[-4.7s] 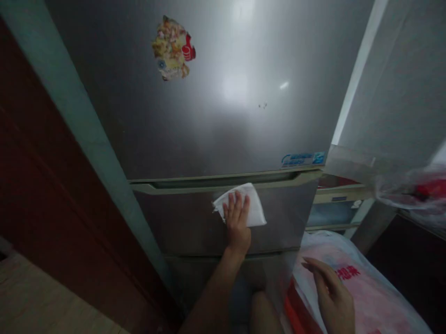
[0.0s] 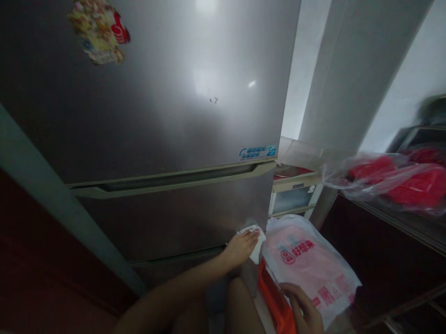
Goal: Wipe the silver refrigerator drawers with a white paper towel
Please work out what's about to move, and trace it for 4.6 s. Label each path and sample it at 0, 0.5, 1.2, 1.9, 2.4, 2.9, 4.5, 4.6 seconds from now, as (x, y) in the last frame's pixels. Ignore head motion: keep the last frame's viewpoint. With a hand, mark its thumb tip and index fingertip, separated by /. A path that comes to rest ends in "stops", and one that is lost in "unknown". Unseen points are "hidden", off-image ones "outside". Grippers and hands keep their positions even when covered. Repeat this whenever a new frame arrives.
white paper towel: (252, 241) (161, 266) (147, 288) (273, 278) (296, 265) stops
left hand: (255, 246)/(258, 240) (153, 268)/(172, 262) (145, 308)/(147, 279) (237, 308)/(240, 282) unknown
right hand: (288, 294)/(279, 290) (265, 292)/(258, 289) (228, 302)/(222, 301) (283, 288)/(278, 289) (301, 266)/(300, 267) (283, 302)/(289, 294) outside outside

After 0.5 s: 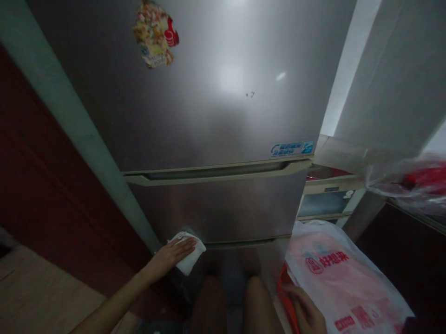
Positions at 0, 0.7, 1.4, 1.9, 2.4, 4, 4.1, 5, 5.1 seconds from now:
white paper towel: (188, 251) (176, 269) (299, 284) (325, 275) stops
left hand: (182, 252)/(198, 249) (176, 285)/(177, 260) (259, 305)/(263, 281) unknown
right hand: (291, 296)/(283, 292) (253, 297)/(245, 294) (311, 296)/(304, 296) (331, 277)/(329, 279) (310, 311)/(316, 304) outside outside outside outside

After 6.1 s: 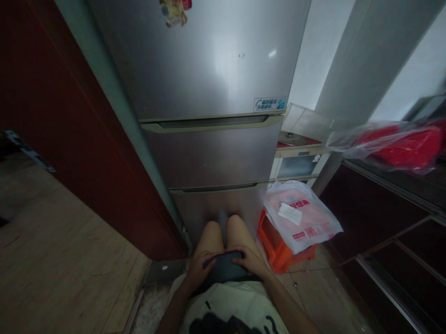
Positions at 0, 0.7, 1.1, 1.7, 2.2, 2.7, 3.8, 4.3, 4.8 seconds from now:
left hand: (217, 260)/(221, 254) (209, 254)/(216, 254) (209, 253)/(216, 254) (207, 251)/(215, 255) (207, 251)/(215, 256) (207, 252)/(215, 256) (222, 282)/(220, 256) stops

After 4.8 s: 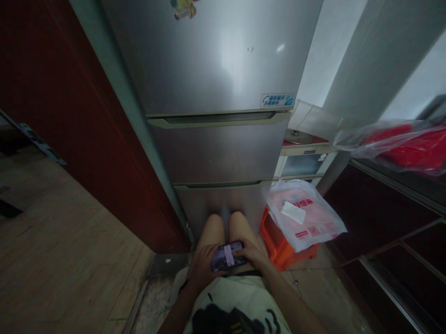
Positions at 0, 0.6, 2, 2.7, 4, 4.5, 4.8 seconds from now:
left hand: (223, 274)/(220, 245) (224, 275)/(221, 246) (209, 254)/(211, 248) (206, 262)/(213, 253) stops
right hand: (233, 256)/(232, 242) (233, 250)/(232, 244) (243, 249)/(238, 244) (243, 249)/(237, 244) (243, 248)/(238, 245) (250, 254)/(244, 249) (251, 253)/(245, 249)

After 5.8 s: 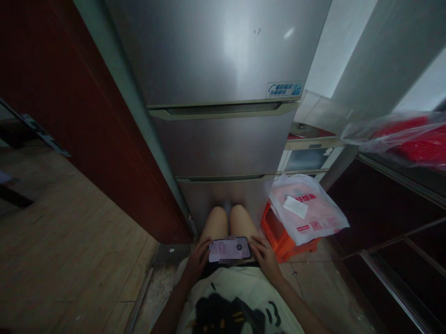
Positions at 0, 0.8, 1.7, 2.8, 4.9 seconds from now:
black smartphone: (229, 249) (228, 249) (229, 250) (229, 249) (232, 259)
right hand: (252, 246)/(248, 242) (250, 247)/(245, 242) (251, 247)/(246, 241) (253, 246)/(248, 242) (300, 215)/(300, 207)

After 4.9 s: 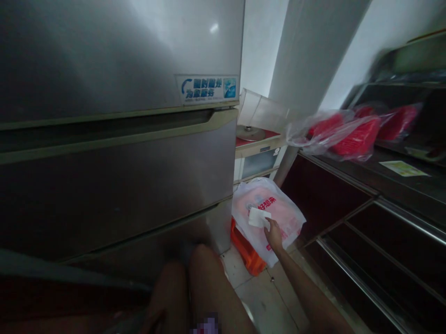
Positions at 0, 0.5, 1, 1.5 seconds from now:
white paper towel: (259, 218) (258, 215) (248, 224) (170, 308)
right hand: (266, 229)/(264, 218) (261, 222)/(255, 214) (251, 222)/(247, 221) (175, 300)/(178, 273)

